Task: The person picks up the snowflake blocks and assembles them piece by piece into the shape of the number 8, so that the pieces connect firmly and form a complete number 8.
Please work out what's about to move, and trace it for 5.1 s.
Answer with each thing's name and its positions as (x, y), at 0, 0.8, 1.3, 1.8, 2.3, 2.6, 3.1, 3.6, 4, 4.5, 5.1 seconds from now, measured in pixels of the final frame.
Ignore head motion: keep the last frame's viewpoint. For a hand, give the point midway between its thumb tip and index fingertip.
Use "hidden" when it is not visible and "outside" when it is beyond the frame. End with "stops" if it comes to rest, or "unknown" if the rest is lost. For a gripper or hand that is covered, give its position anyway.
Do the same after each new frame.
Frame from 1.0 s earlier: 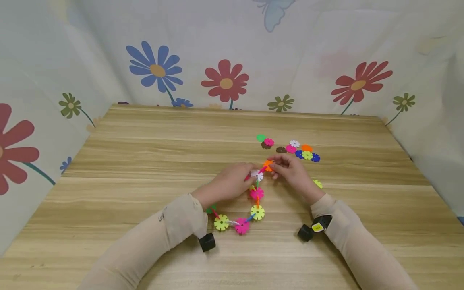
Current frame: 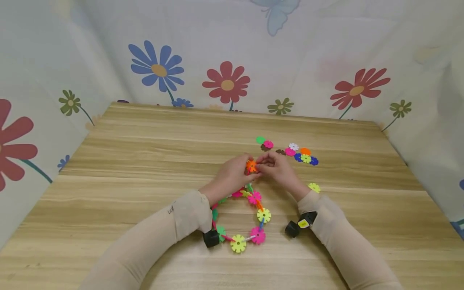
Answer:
brown snowflake block: (281, 152) (281, 152) (279, 153) (277, 150) (264, 160) (262, 162) (261, 164) (261, 163) (261, 163) (262, 162) (259, 166)
right hand: (252, 164) (282, 149) (275, 152) (274, 150) (263, 159) (259, 161) (258, 164) (259, 162) (260, 162) (261, 161) (257, 165)

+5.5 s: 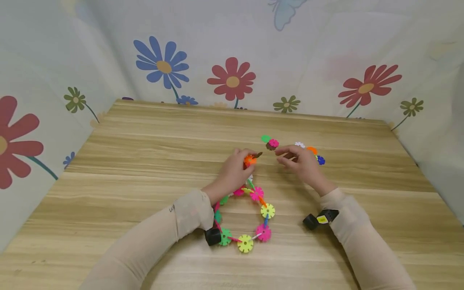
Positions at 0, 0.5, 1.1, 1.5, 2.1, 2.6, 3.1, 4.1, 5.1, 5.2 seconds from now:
multicolored snowflake block ring assembly: (244, 209) (247, 210) (248, 212) (249, 214) (250, 217) (252, 220) stops
orange snowflake block: (250, 161) (245, 163) (243, 161) (246, 163) (251, 167) (255, 171) (256, 173) (254, 173) (246, 169) (246, 169)
brown snowflake block: (258, 155) (251, 156) (252, 154) (256, 157) (259, 160) (262, 163) (263, 164) hidden (248, 164) (248, 164)
yellow snowflake block: (312, 158) (312, 158) (313, 155) (306, 148) (280, 154) (270, 158) (270, 160) (265, 161) (256, 162) (256, 162)
right hand: (271, 155) (302, 152) (308, 153) (300, 146) (275, 151) (265, 155) (264, 155) (260, 156) (306, 154) (308, 155)

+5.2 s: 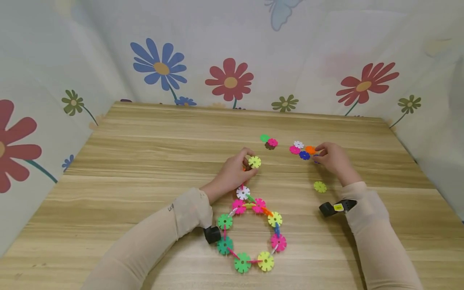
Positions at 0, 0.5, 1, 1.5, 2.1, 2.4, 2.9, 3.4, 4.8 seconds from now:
orange snowflake block: (245, 169) hidden hidden hidden hidden hidden hidden hidden (238, 181)
yellow snowflake block: (254, 162) (256, 164) (256, 164) (256, 164) (255, 161) (255, 161) (256, 162) (257, 164) (239, 158)
blue snowflake block: hidden (321, 158) (319, 159) (313, 151) (284, 148) (272, 156) (268, 161) (265, 162) (252, 157)
left hand: (252, 163) (253, 164) (253, 164) (253, 163) (252, 161) (253, 160) (253, 161) (256, 163) (246, 155)
right hand: (307, 154) (312, 158) (313, 159) (308, 152) (281, 150) (269, 157) (264, 162) (262, 164) (308, 177)

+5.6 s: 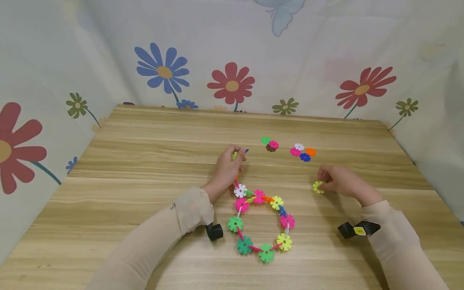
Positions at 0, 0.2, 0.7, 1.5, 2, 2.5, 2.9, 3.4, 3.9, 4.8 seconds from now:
multicolored snowflake block ring assembly: (259, 213) (259, 213) (259, 213) (260, 216) (259, 219) stops
orange snowflake block: (236, 178) (237, 177) (236, 178) (238, 180) (239, 181) (239, 183) (234, 185) stops
blue snowflake block: (246, 151) (246, 152) (247, 153) (251, 155) (253, 158) (254, 160) (249, 160) (242, 161) stops
yellow snowflake block: (318, 187) (310, 179) (282, 155) (265, 155) (260, 157) (259, 158) (252, 157) stops
left hand: (240, 151) (241, 152) (241, 152) (245, 155) (248, 158) (250, 155) (248, 152) (248, 157) stops
right hand: (311, 184) (304, 177) (279, 154) (261, 151) (256, 153) (255, 154) (265, 147) (291, 146) (301, 148) (290, 152)

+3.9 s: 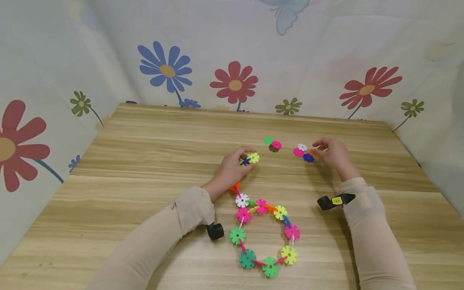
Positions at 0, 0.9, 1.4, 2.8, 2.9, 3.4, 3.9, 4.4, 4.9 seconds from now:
yellow snowflake block: (254, 158) (254, 159) (254, 159) (254, 160) (254, 159) (246, 159) stops
pink snowflake block: (299, 152) (298, 152) (292, 149) (262, 158) (261, 158) (256, 160) stops
right hand: (304, 148) (294, 152) (288, 149) (260, 161) (259, 160) (265, 157) (286, 150) (304, 150) (308, 153)

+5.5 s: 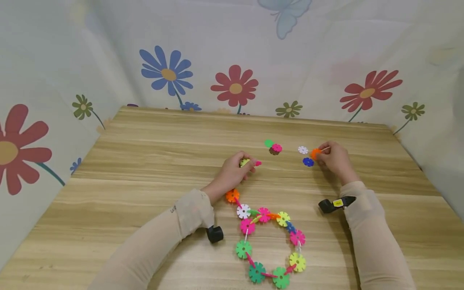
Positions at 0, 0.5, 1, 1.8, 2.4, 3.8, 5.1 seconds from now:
orange snowflake block: (315, 153) (308, 144) (278, 154) (267, 162) (266, 162) (256, 163) (257, 162)
blue snowflake block: (308, 162) (308, 162) (308, 162) (308, 162) (308, 162) (307, 161) (285, 153)
right hand: (311, 152) (302, 141) (273, 152) (261, 160) (261, 160) (302, 159) (282, 154)

